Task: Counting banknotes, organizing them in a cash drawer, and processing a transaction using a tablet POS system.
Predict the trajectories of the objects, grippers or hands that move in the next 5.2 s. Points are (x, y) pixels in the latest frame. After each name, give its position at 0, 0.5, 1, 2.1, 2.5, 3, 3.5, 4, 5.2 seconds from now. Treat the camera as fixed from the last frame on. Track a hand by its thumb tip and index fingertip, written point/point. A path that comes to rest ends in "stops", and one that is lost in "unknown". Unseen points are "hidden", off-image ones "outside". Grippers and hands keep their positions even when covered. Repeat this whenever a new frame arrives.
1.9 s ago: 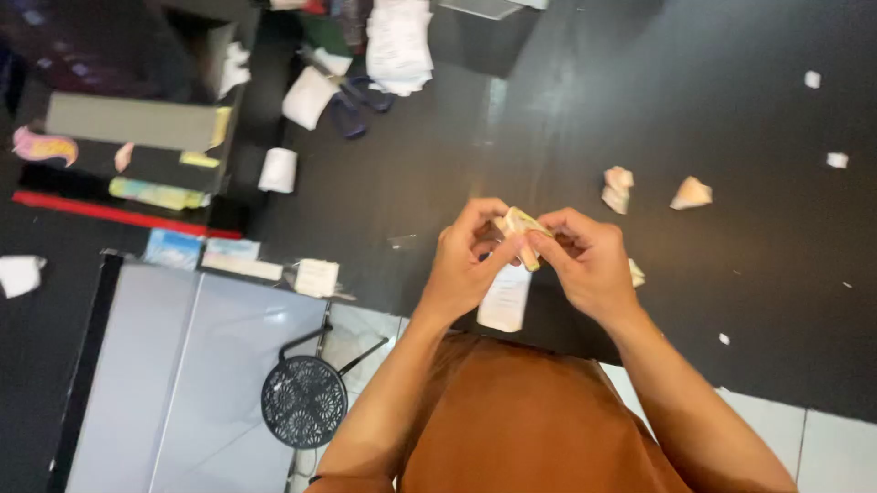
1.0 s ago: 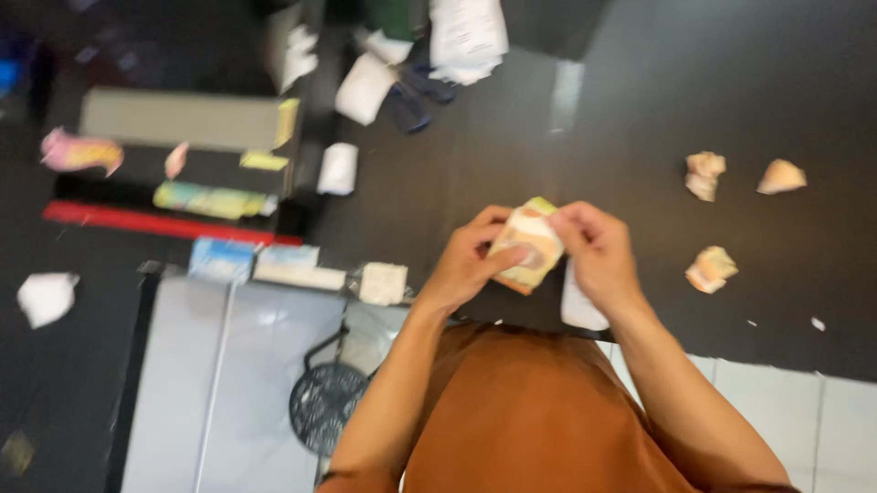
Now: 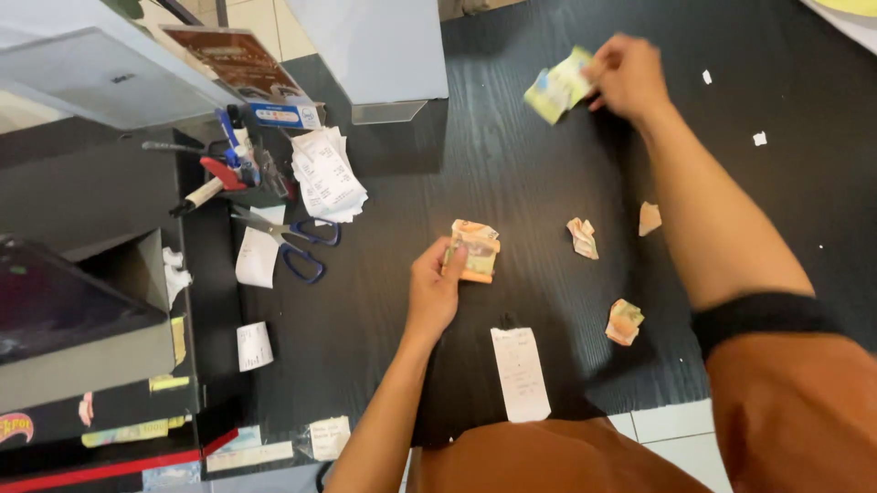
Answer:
green-yellow banknote: (559, 85) (572, 48) hidden hidden hidden hidden hidden hidden hidden
folded orange banknote: (474, 251) (510, 238) (560, 233) hidden hidden (297, 364) (290, 359) (284, 354) (284, 354)
crumpled orange banknote: (582, 237) (582, 237) (584, 237) (409, 275) (348, 288) stops
orange banknote folded in a triangle: (650, 218) (650, 218) (643, 223) (474, 290) (299, 356) (369, 337) (314, 353) (314, 375) (269, 391)
left hand: (463, 247)/(474, 256) (493, 229)/(515, 210) (579, 252)/(584, 213) (383, 304)/(379, 301) (279, 376)/(274, 342) (302, 351)/(284, 356) (300, 359)/(295, 338) (286, 377)/(278, 373) (247, 385)/(245, 385)
right hand: (584, 71)/(593, 68) (619, 48)/(637, 39) (624, 233)/(639, 210) (468, 326)/(476, 286) (303, 385)/(290, 346) (359, 352)/(359, 322) (315, 379)/(309, 361) (294, 356)/(313, 378) (258, 427)/(262, 403)

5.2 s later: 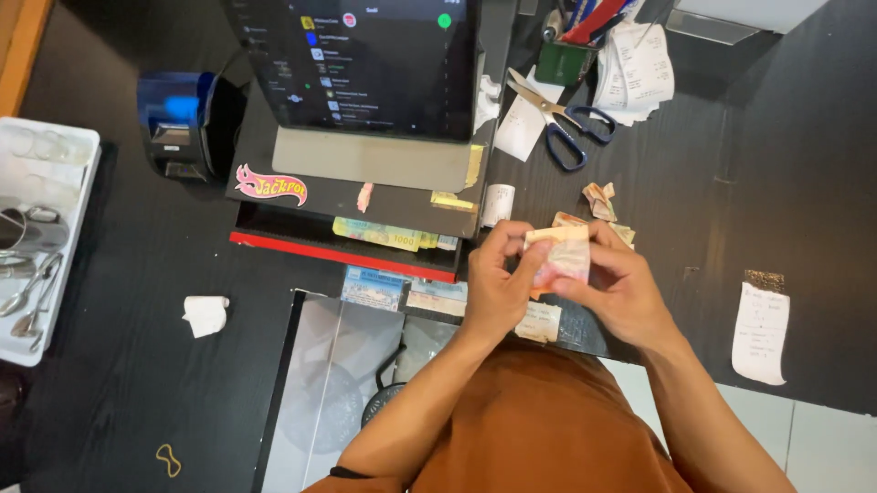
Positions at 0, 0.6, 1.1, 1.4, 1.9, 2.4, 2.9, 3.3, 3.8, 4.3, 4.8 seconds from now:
orange banknote folded in a triangle: (556, 259) (585, 279) (560, 310) (535, 309) (559, 298) (569, 299) (548, 252) (535, 266) (560, 287) (556, 287) (550, 264)
crumpled orange banknote: (621, 236) (621, 236) (621, 236) (621, 236) (621, 236) (621, 236) (617, 237) (629, 241) (589, 306) (614, 272) (596, 278)
left hand: (550, 244)/(543, 243) (559, 272)/(566, 266) (540, 315)/(541, 282) (535, 297)/(554, 302) (551, 293)/(579, 297) (575, 290)/(583, 291) (564, 264)/(562, 219) (541, 257)/(532, 235) (547, 273)/(562, 245) (537, 294)/(540, 285) (560, 313)/(562, 262)
right hand: (545, 286)/(550, 266) (587, 286)/(605, 230) (556, 317)/(584, 305) (543, 322)/(571, 329) (583, 313)/(546, 286) (585, 314)/(569, 253) (607, 249)/(633, 221) (626, 237)/(614, 226) (582, 305)/(571, 316) (613, 267)/(605, 268) (581, 273)/(589, 270)

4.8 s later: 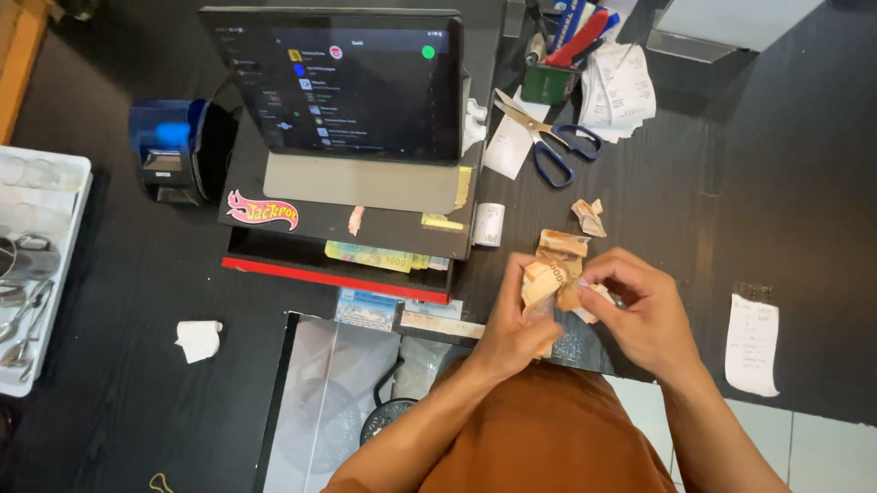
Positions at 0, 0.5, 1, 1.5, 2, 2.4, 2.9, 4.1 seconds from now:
orange banknote folded in a triangle: (541, 283) (531, 278) (512, 269) (505, 264) (516, 270) (509, 253) (502, 259) (496, 255)
crumpled orange banknote: (586, 297) (581, 311) (565, 289) (549, 303) (556, 298) (539, 303) (532, 305) (521, 312)
left hand: (553, 333)/(553, 282) (583, 308)/(573, 281) (556, 274)/(545, 273) (539, 263)/(551, 232) (523, 259)/(555, 216) (531, 282)/(557, 218) (515, 256)/(576, 265) (517, 244)/(547, 248)
right hand: (572, 292)/(579, 290) (590, 293)/(584, 291) (558, 315)/(582, 328) (544, 314)/(545, 299) (534, 314)/(551, 323) (541, 339)/(557, 356) (535, 337)/(540, 347) (541, 342)/(551, 343)

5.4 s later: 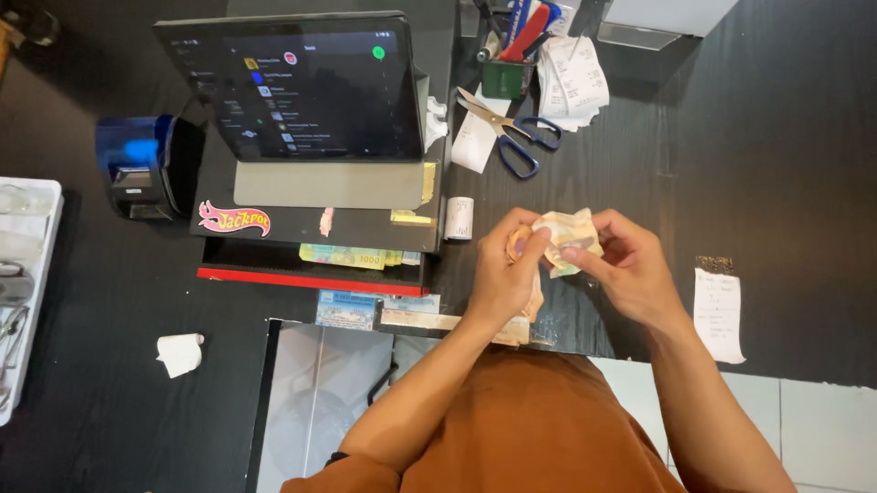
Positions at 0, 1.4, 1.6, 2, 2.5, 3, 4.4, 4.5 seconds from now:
crumpled orange banknote: (569, 241) (511, 283) (502, 284) (486, 289) (482, 300) (480, 282) stops
left hand: (547, 232)/(549, 228) (504, 259)/(529, 237) (479, 236)/(510, 233) (481, 291)/(469, 223) (485, 286)/(473, 231) (474, 261)/(468, 214) (497, 279)/(492, 281) (485, 282)/(485, 271)
right hand: (552, 255)/(563, 240) (504, 300)/(509, 297) (503, 304)/(512, 308) (502, 321)/(516, 347) (529, 354)/(508, 273) (499, 307)/(501, 324) (509, 273)/(512, 250) (516, 270)/(520, 260)

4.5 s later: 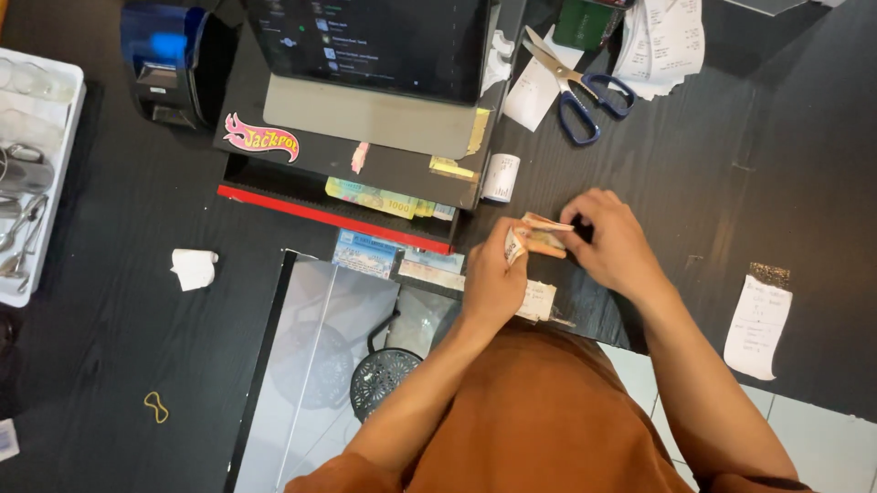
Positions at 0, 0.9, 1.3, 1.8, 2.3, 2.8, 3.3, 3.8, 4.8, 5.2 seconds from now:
folded orange banknote: (545, 236) (622, 291) (650, 293) (626, 300) (581, 305) (475, 304) (442, 314) (474, 296) (479, 241) (491, 234)
crumpled orange banknote: (515, 245) (571, 246) (595, 268) (591, 277) (550, 264) (440, 284) hidden hidden hidden hidden
black cash drawer with red front: (337, 203) (337, 203) (337, 203) (337, 203) (337, 203) (337, 203) (337, 203) (337, 203) (337, 203) (324, 245)
left hand: (526, 245)/(528, 233) (591, 253)/(578, 214) (632, 278)/(609, 232) (616, 302)/(604, 259) (564, 277)/(573, 250) (468, 308)/(465, 267) (449, 280)/(462, 271) (478, 292)/(471, 208) (339, 234)/(322, 197) (309, 305)/(297, 286)
right hand: (559, 237)/(567, 226) (637, 303)/(614, 274) (671, 311)/(625, 268) (624, 278)/(617, 276) (592, 264)/(591, 255) (467, 307)/(490, 316) (448, 272)/(454, 266) (493, 316)/(495, 319) (477, 252)/(469, 249) (486, 244)/(477, 243)

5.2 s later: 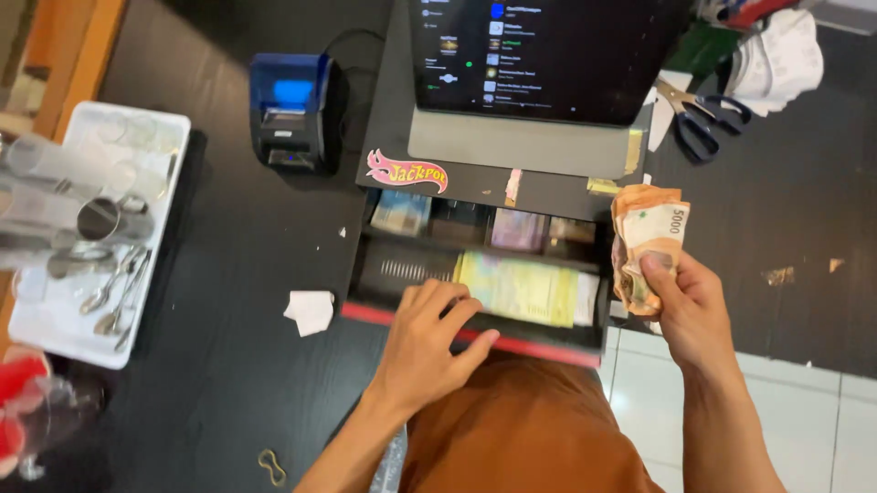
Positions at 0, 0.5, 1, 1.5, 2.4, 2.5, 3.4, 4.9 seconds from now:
folded orange banknote: (651, 246) (624, 304) (589, 278) (575, 268) (572, 270) (571, 269) (554, 237) hidden
black cash drawer with red front: (477, 274) (477, 305) (477, 305) (477, 305) (477, 305) (477, 305) (479, 287) (496, 225)
left hand: (493, 330)/(478, 313) (567, 265)/(583, 252) (583, 241)/(606, 205) (554, 299)/(570, 275) (558, 309)/(556, 290) (564, 321)/(580, 294) (498, 387)/(544, 318) (418, 234)/(386, 151)
right hand: (646, 257)/(628, 259) (623, 311)/(608, 317) (593, 283)/(593, 309) (586, 275)/(598, 295) (582, 296)/(589, 254) (578, 271)/(602, 248) (544, 250)/(542, 251) (621, 340)/(620, 340)

